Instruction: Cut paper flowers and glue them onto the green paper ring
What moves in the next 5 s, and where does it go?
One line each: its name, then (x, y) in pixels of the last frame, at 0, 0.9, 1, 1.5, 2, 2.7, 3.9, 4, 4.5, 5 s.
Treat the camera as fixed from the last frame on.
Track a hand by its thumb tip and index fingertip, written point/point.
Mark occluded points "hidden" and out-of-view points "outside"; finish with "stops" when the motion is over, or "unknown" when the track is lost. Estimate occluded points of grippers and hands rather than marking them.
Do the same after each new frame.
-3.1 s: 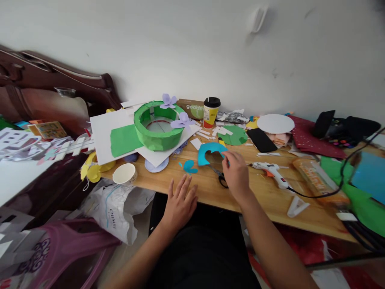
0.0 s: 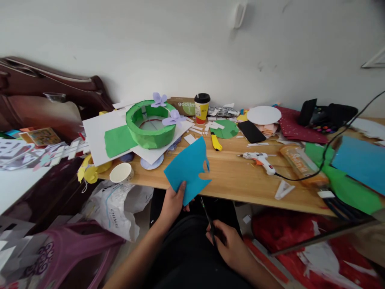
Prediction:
blue paper sheet with cut-outs: (188, 169) (186, 175) (187, 177) (186, 179) (187, 179) (187, 181) (193, 178) (195, 177) (197, 176) (200, 174)
black-handled scissors: (209, 222) (213, 211) (213, 210) (213, 210) (214, 209) (214, 211) (215, 210) (216, 208) stops
left hand: (186, 179)/(189, 194) (198, 189)/(194, 195) (198, 189)/(196, 196) (197, 188)/(198, 200) (198, 188)/(198, 200) (197, 190)/(196, 203) (201, 188)/(197, 190) (202, 188)/(198, 190) (203, 188)/(199, 189) (202, 189)/(198, 193)
right hand: (209, 230)/(210, 234) (210, 214)/(212, 221) (210, 214)/(213, 221) (211, 214)/(215, 221) (212, 213)/(215, 220) (212, 213)/(215, 221) (215, 214)/(216, 221) (215, 214)/(217, 220) (215, 212)/(216, 217) (216, 213)/(216, 216)

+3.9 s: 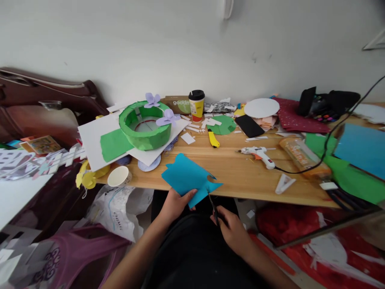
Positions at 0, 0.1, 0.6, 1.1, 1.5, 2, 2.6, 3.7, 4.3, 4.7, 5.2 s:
blue paper sheet with cut-outs: (189, 179) (191, 178) (193, 177) (196, 175) (200, 173) (201, 167) (207, 165) (202, 163) (211, 165) (218, 173) (220, 166)
black-handled scissors: (214, 210) (215, 209) (215, 208) (215, 207) (217, 204) (213, 201) (212, 201) (211, 196) (209, 195) (209, 197) (212, 193)
left hand: (197, 190)/(195, 191) (198, 190)/(195, 191) (200, 190)/(196, 190) (199, 191)/(195, 195) (200, 196)/(202, 181) (204, 184)/(201, 185) (203, 183)/(200, 185) (204, 179)/(200, 182) (200, 178)/(198, 185) (199, 179)/(196, 187) (207, 175)/(205, 178)
right hand: (214, 215)/(216, 222) (214, 215)/(216, 221) (214, 212)/(215, 217) (215, 214)/(215, 217) (215, 208)/(214, 210) (212, 207)/(208, 205) (210, 207)/(209, 211) (210, 202)/(206, 201) (210, 203)/(206, 203) (210, 204)/(207, 206) (210, 200)/(209, 204)

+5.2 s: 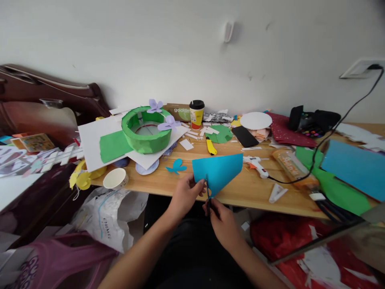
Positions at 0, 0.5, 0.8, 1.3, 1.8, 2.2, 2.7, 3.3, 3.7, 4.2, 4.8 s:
blue paper sheet with cut-outs: (217, 171) (222, 178) (221, 170) (229, 175) (239, 185) (240, 191) (240, 183) (236, 185) (239, 185) (236, 189) (226, 183)
black-handled scissors: (209, 198) (204, 205) (214, 209) (216, 215) (219, 213) (220, 213) (222, 205) (226, 205) (228, 207) (225, 208) (221, 207)
left hand: (205, 179)/(203, 183) (206, 179)/(200, 187) (210, 180)/(207, 185) (208, 184)/(204, 192) (209, 185)/(206, 192) (208, 186)/(203, 194) (216, 181)/(212, 188) (217, 182)/(212, 188) (221, 185)/(215, 192) (212, 183)/(212, 190) (208, 183)/(212, 180)
right hand: (207, 205)/(206, 210) (197, 203)/(196, 209) (205, 213)/(204, 218) (205, 213)/(212, 225) (212, 211)/(216, 221) (213, 211)/(219, 221) (216, 206)/(221, 216) (218, 206)/(224, 216) (221, 205)/(227, 215) (219, 208)/(223, 217) (220, 211)/(221, 217)

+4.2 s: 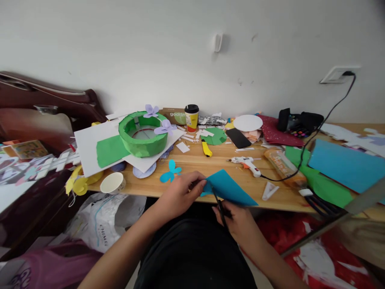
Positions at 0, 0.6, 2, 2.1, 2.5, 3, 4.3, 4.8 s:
blue paper sheet with cut-outs: (229, 187) (220, 183) (204, 179) (203, 178) (200, 179) (204, 177) (209, 179) (215, 181)
black-handled scissors: (220, 207) (217, 206) (216, 214) (216, 214) (214, 213) (216, 213) (220, 215) (222, 216)
left hand: (206, 183)/(207, 189) (202, 183)/(206, 181) (210, 197)/(208, 195) (209, 197)/(208, 196) (210, 198)/(207, 197) (209, 195)/(207, 199) (212, 193)/(210, 197) (209, 194)/(207, 199)
right hand: (215, 208)/(219, 216) (216, 211)/(218, 217) (212, 222)/(219, 230) (212, 222)/(218, 230) (211, 220)/(214, 226) (214, 218)/(217, 226) (219, 217)/(218, 221) (219, 215)/(221, 222)

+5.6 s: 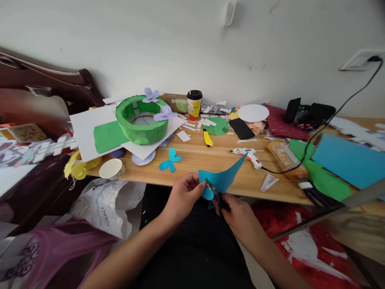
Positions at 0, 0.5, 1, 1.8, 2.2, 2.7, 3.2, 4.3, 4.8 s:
blue paper sheet with cut-outs: (223, 177) (228, 189) (221, 187) (216, 187) (216, 187) (219, 188) (219, 184) (208, 202) (208, 202)
black-handled scissors: (218, 197) (221, 200) (220, 199) (220, 198) (219, 198) (219, 199) (218, 197) (217, 184) (219, 181)
small blue paper flower: hidden hidden hidden hidden hidden hidden hidden (189, 173) (176, 180)
left hand: (210, 183)/(207, 184) (212, 186)/(209, 187) (210, 184)/(208, 186) (206, 186)/(206, 184) (209, 183)/(207, 187) (208, 187)/(207, 188) (208, 187)/(208, 188) (195, 171)/(200, 174) (187, 178)/(186, 180)
right hand: (218, 202)/(218, 207) (220, 203)/(218, 202) (220, 202)/(218, 199) (224, 202)/(219, 200) (225, 203)/(219, 200) (221, 202)/(219, 203) (218, 202)/(217, 201) (217, 186)/(216, 188) (218, 181)/(216, 173)

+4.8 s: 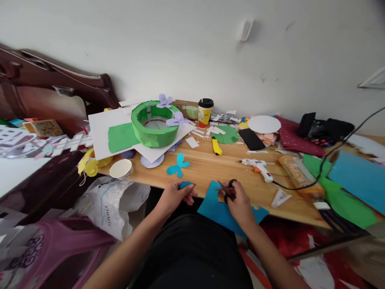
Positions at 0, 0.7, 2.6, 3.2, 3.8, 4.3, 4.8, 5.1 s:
black-handled scissors: (227, 191) (206, 201) (211, 175) stops
small blue paper flower: (185, 186) (171, 198) (184, 175) (189, 186) (213, 206) (178, 186) (190, 188) (201, 194)
large blue paper flower: (179, 166) (179, 166) (179, 166) (179, 166) (179, 166) (179, 166) (189, 171) (202, 174)
white hot glue gun: (259, 166) (259, 166) (259, 166) (259, 166) (259, 166) (254, 161) (249, 155) (227, 166)
left hand: (197, 185)/(195, 187) (174, 193)/(174, 190) (183, 172)/(181, 179) (187, 184)/(189, 191) (190, 202)/(192, 194) (173, 187)/(176, 186) (186, 187)/(189, 183) (197, 192)/(202, 184)
right hand: (227, 190)/(225, 182) (208, 194)/(207, 196) (217, 169)/(220, 173) (190, 188)/(179, 177) (220, 201)/(218, 200) unknown

